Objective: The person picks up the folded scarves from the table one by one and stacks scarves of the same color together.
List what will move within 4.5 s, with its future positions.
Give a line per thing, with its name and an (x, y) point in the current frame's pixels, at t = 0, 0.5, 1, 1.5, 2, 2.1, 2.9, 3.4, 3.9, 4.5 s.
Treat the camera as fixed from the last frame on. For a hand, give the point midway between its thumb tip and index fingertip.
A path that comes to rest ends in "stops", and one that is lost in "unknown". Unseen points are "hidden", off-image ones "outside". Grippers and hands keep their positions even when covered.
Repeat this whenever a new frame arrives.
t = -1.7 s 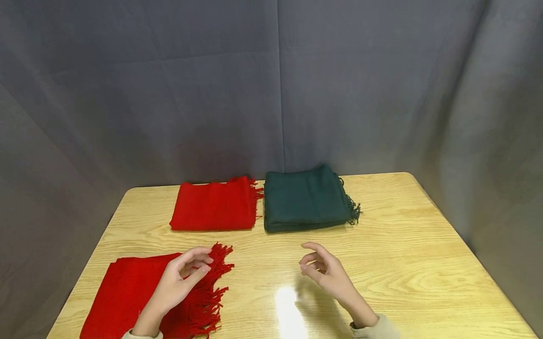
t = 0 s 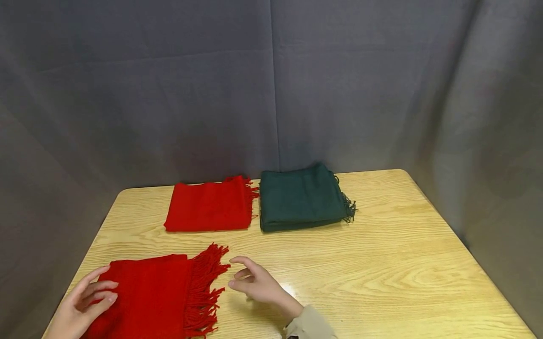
left hand: (125, 273) (118, 275) (116, 280) (119, 281) (125, 281) (126, 282) (134, 281) (136, 282) (132, 280) (134, 278)
right hand: (233, 264) (219, 272) (208, 276) (196, 277) (188, 276) (186, 276) (177, 279) (181, 282) (180, 283) (186, 278)

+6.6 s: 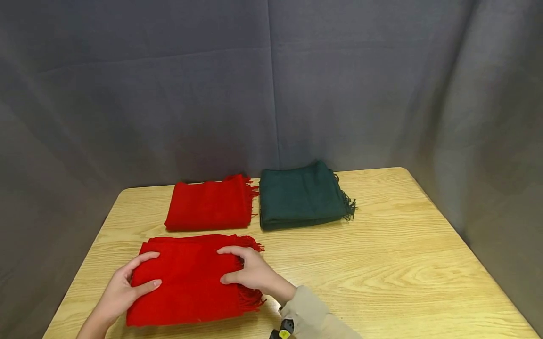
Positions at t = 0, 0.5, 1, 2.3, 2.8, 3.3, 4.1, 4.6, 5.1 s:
folded red scarf: (189, 279) (200, 276) (213, 275) (253, 278) (260, 286) (261, 290) stops
left hand: (170, 262) (178, 259) (188, 259) (223, 263) (232, 269) (234, 273) (215, 275) (206, 265) (191, 249)
right hand: (223, 261) (232, 257) (245, 257) (281, 260) (289, 268) (291, 274) (307, 263) (297, 247) (287, 226)

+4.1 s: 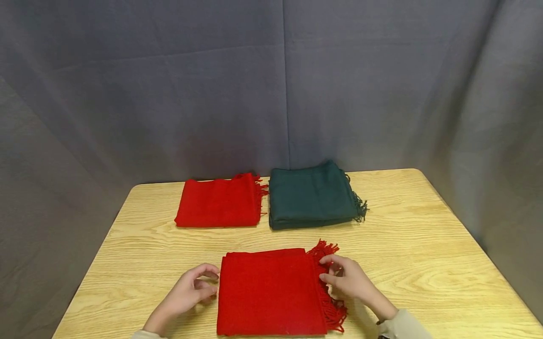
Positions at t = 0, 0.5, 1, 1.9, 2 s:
left hand: (224, 274) (215, 263) (200, 247) (188, 214) unknown
right hand: (316, 265) (307, 249) (297, 227) (281, 202) unknown

